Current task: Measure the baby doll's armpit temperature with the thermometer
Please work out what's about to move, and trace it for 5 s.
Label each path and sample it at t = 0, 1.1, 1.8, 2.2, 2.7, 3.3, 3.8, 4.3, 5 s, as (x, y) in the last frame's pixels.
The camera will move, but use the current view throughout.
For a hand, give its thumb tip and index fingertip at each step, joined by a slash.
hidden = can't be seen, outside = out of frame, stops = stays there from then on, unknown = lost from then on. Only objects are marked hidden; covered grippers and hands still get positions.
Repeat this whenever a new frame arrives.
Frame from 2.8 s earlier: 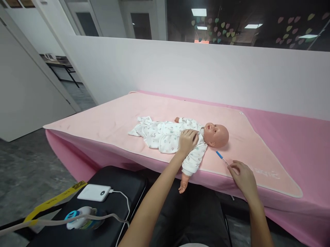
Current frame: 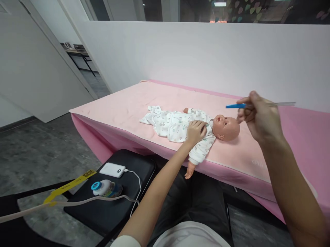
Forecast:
glass thermometer with blue tip: (259, 105) (238, 125) (229, 153) (232, 150) (235, 154) stops
left hand: (204, 127)/(207, 125) (204, 127)/(207, 126) (205, 127)/(208, 124) (207, 127)/(208, 126) (204, 124)/(205, 124) (202, 125)/(201, 122) stops
right hand: (249, 93)/(237, 104) (241, 112)/(239, 119) (224, 151)/(221, 153) (231, 157)/(227, 148) (222, 141)/(218, 136) (200, 124)/(199, 119) (206, 125)/(206, 119) (208, 125)/(204, 120) (207, 125)/(202, 122)

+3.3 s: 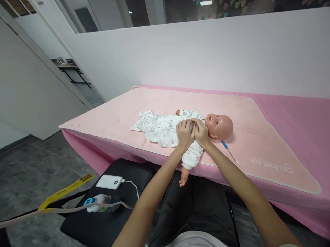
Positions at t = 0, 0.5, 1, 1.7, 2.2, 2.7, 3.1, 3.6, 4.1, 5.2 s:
left hand: (194, 125)/(193, 123) (195, 126)/(194, 123) (194, 125)/(196, 124) (194, 125)/(195, 123) (193, 124)/(194, 122) (193, 124)/(194, 122) (192, 124)/(194, 124) (192, 125)/(194, 125) (183, 127)/(186, 126) (184, 128)/(187, 127)
right hand: (192, 125)/(191, 120) (198, 126)/(197, 120) (199, 126)/(195, 121) (198, 125)/(193, 123) (197, 125)/(194, 120) (198, 124)/(193, 121) (196, 124)/(192, 122) (197, 124)/(192, 122) (200, 125)/(194, 122) (191, 127)/(187, 127)

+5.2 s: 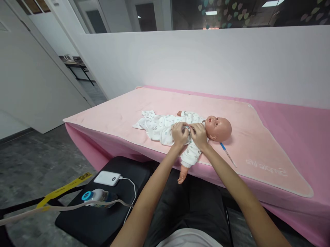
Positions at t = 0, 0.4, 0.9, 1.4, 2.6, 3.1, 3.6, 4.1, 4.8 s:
left hand: (185, 129)/(187, 128) (185, 128)/(187, 128) (185, 127)/(187, 128) (185, 128)/(187, 128) (176, 129)/(177, 128) (173, 130)/(175, 130) (174, 131)/(177, 129) (175, 133)/(175, 134) (174, 128)/(173, 129)

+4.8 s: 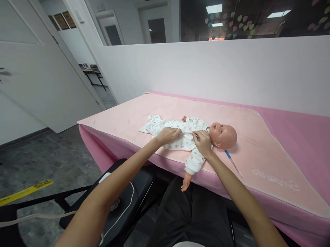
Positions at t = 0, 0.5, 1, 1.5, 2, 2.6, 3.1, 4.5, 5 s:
glass thermometer with blue tip: (234, 164) (234, 164) (234, 164) (234, 164) (232, 161) (206, 125) hidden hidden hidden
left hand: (179, 134)/(178, 134) (181, 134)/(178, 134) (179, 132)/(176, 134) (186, 125)/(189, 123) (195, 133)/(194, 132) (189, 111)/(190, 114) (192, 115)/(190, 116) (194, 118)/(192, 122) (194, 119)/(189, 124)
right hand: (193, 134)/(192, 135) (193, 133)/(192, 135) (193, 134)/(192, 135) (211, 147)/(206, 144) (240, 172)/(240, 172) (209, 127)/(208, 131) (196, 121)/(199, 122) (224, 123)/(219, 124) (229, 123)/(223, 127)

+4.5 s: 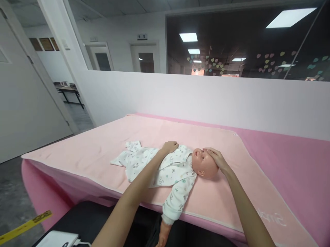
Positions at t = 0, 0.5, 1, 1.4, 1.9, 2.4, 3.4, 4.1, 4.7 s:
right hand: (206, 150)/(202, 151) (212, 150)/(207, 153) (216, 149)/(213, 150) (218, 149)/(214, 148) (214, 151)/(209, 152) (220, 149)/(213, 151) (212, 151)/(207, 153) (212, 152)/(208, 153) (219, 149)/(214, 148)

